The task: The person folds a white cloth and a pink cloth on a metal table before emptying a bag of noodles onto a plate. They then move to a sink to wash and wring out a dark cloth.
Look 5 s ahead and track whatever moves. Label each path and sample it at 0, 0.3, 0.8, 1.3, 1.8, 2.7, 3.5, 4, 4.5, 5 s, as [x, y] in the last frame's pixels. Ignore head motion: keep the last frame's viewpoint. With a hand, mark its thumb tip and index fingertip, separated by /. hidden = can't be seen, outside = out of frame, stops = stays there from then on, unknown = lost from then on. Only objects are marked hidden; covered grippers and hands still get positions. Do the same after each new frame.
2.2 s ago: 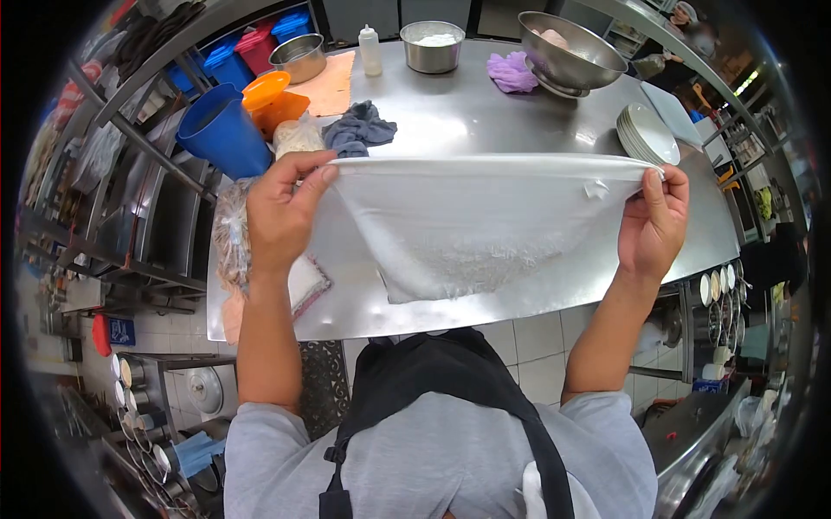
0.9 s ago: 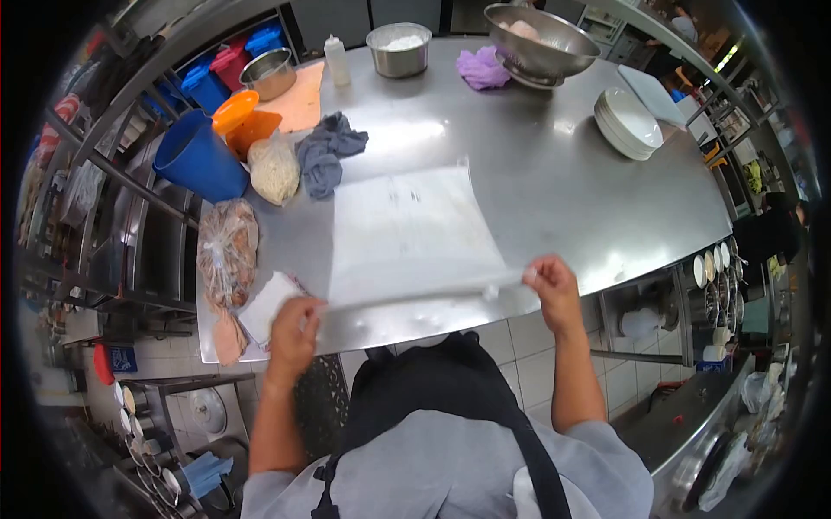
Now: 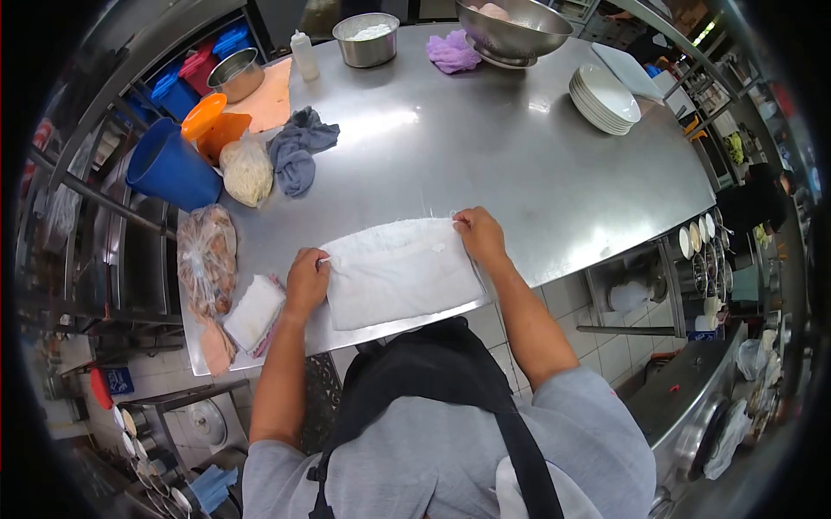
white cloth: [400, 272] [401, 271] [403, 269] [394, 235] [408, 293] [399, 281] [397, 284] [389, 281] [392, 281] [398, 282]
left hand: [326, 264]/[325, 257] [324, 256]/[324, 250] [332, 256]/[331, 251] [291, 271]/[294, 263] [323, 285]/[322, 276] [385, 294]/[362, 262] unknown
right hand: [457, 224]/[457, 221] [458, 221]/[458, 216] [453, 221]/[459, 216] [504, 218]/[512, 213] [481, 233]/[486, 223] [416, 270]/[422, 236] [409, 270]/[416, 232] [404, 310]/[399, 280] [376, 327]/[367, 318] [487, 301]/[478, 288]

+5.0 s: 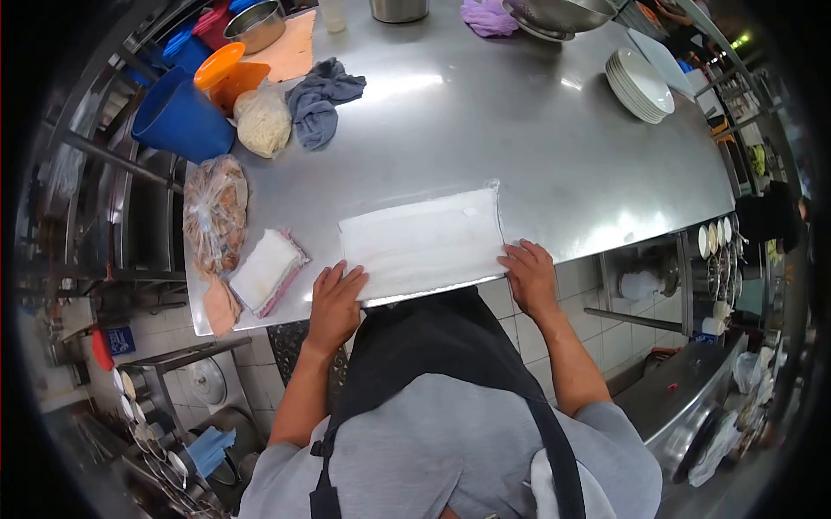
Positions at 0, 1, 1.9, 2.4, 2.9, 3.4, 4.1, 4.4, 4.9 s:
white cloth: [422, 244] [419, 223] [417, 224] [414, 223] [424, 226] [432, 260] [426, 240] [424, 231] [436, 250]
left hand: [351, 300]/[364, 277] [344, 221]/[334, 221] [342, 228]/[333, 215] [379, 206]/[361, 183] [376, 219]/[362, 192] [385, 298]/[374, 255] [349, 240]/[344, 252] [337, 219]/[336, 238] [378, 229]/[375, 238]
right hand: [511, 272]/[504, 258] [495, 193]/[503, 191] [488, 193]/[497, 185] [435, 190]/[443, 160] [462, 200]/[471, 174] [476, 289]/[475, 245] [494, 215]/[493, 220] [508, 201]/[514, 217] [494, 219]/[499, 227]

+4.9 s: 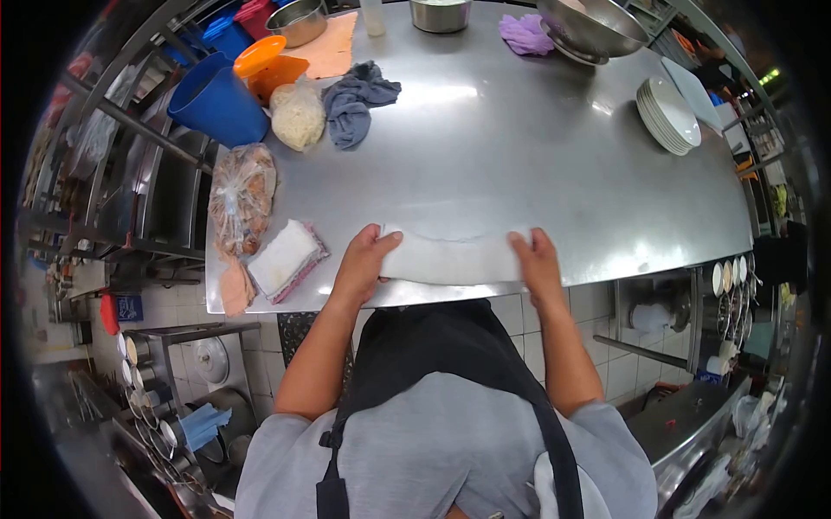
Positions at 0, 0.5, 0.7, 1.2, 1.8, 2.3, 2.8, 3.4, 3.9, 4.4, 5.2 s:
white cloth: [452, 259] [438, 246] [441, 250] [429, 240] [269, 259] [281, 255] [264, 258] [279, 256] [297, 284] [279, 353] [227, 475]
folded white and pink-edged cloths: [287, 261] [287, 261] [287, 261] [287, 261] [287, 261] [287, 261] [287, 261] [298, 275] [315, 302] [303, 362] [249, 472]
left hand: [398, 232]/[394, 241] [439, 235]/[430, 232] [446, 239]/[436, 235] [437, 258]/[419, 235] [248, 278]/[241, 269] [257, 274]/[250, 268] [244, 266]/[220, 254] [262, 275]/[246, 270] [277, 304]/[269, 310] [262, 373]/[270, 363] [233, 488]/[244, 487]
right hand: [512, 235]/[516, 243] [451, 242]/[446, 231] [454, 248]/[448, 238] [466, 270]/[444, 243] [286, 245]/[295, 216] [299, 240]/[313, 223] [277, 230]/[276, 202] [290, 236]/[310, 207] [307, 265]/[329, 228] [280, 326]/[285, 301] [208, 468]/[206, 462]

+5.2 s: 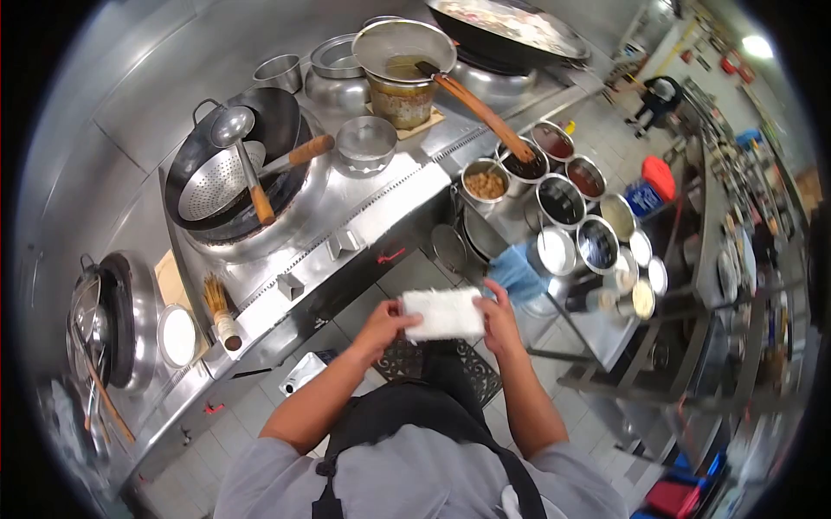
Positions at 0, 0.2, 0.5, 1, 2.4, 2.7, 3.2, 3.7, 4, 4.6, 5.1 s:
white cloth: [443, 314] [424, 216] [402, 186] [402, 182] stops
folded white and pink-edged cloths: [417, 354] [414, 291] [411, 210] [411, 205] [383, 206] stops
steel ladle with wooden handle: [244, 158] [244, 158] [244, 158] [244, 158] [244, 158] [241, 146] [385, 107] [385, 161] [418, 130] [433, 154] [422, 174]
perforated skimmer with wooden handle: [227, 182] [227, 182] [227, 182] [227, 182] [227, 182] [227, 182] [214, 178] [196, 129] [275, 108] [359, 136] [358, 141]
left hand: [421, 315]/[409, 307] [404, 222]/[398, 223] [389, 190]/[387, 199] [389, 184]/[387, 192] [383, 286]/[380, 285] [306, 269]/[322, 263] [275, 153]/[294, 150] [297, 194]/[291, 193] [358, 197]/[352, 196] [416, 170]/[434, 178] [413, 205]/[400, 204]
right hand: [476, 300]/[484, 282] [446, 193]/[448, 181] [413, 164]/[414, 160] [415, 161]/[414, 156] [290, 196]/[286, 208] [244, 153]/[243, 163] [419, 213]/[424, 186] [422, 223]/[419, 212] [471, 216]/[465, 191] [492, 237]/[487, 209] [480, 200]/[477, 187]

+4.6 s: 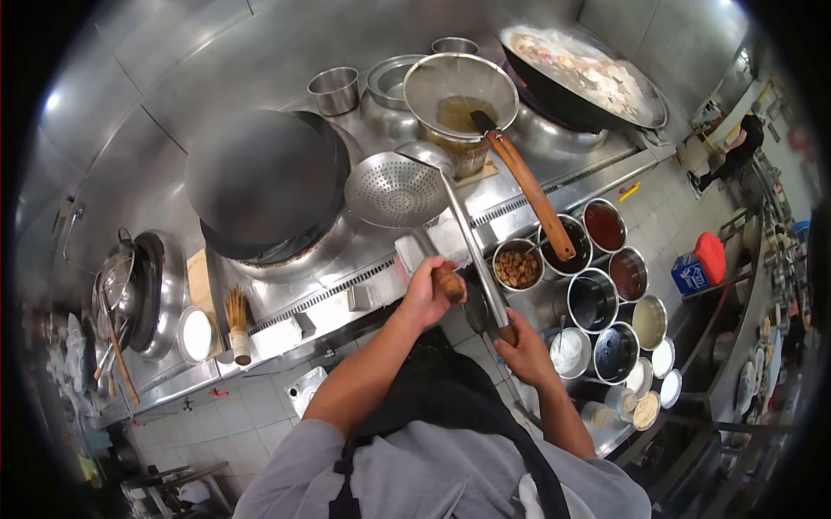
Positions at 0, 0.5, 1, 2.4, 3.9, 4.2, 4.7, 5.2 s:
steel ladle with wooden handle: [465, 234] [449, 252] [445, 248] [449, 246] [393, 185] [438, 231] [496, 275] [506, 296]
left hand: [439, 254]/[457, 266] [429, 289]/[419, 280] unknown
right hand: [498, 344]/[504, 310] [500, 298]/[502, 281] [447, 230]/[449, 214] [493, 337]/[499, 313] [419, 210]/[410, 208] [475, 283]/[458, 270] [532, 342]/[518, 322] [527, 376]/[522, 348]

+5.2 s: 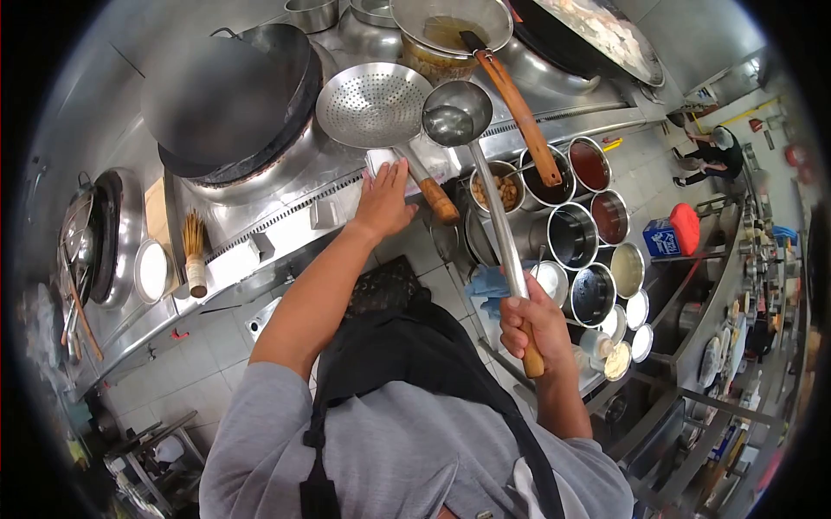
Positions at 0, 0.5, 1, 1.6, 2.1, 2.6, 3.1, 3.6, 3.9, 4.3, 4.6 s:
steel ladle with wooden handle: [493, 208] [424, 218] [444, 184] [417, 160] hidden hidden hidden hidden hidden hidden hidden
left hand: [412, 207]/[401, 160] [399, 213]/[391, 171] [339, 279]/[336, 271] [371, 493]/[360, 494] outside outside outside outside outside outside outside
right hand: [512, 301]/[505, 271] [460, 332]/[462, 295] [479, 289]/[481, 253] [473, 217]/[468, 194] [260, 364]/[240, 349] [277, 410]/[272, 405] [238, 413]/[239, 412] outside outside outside outside

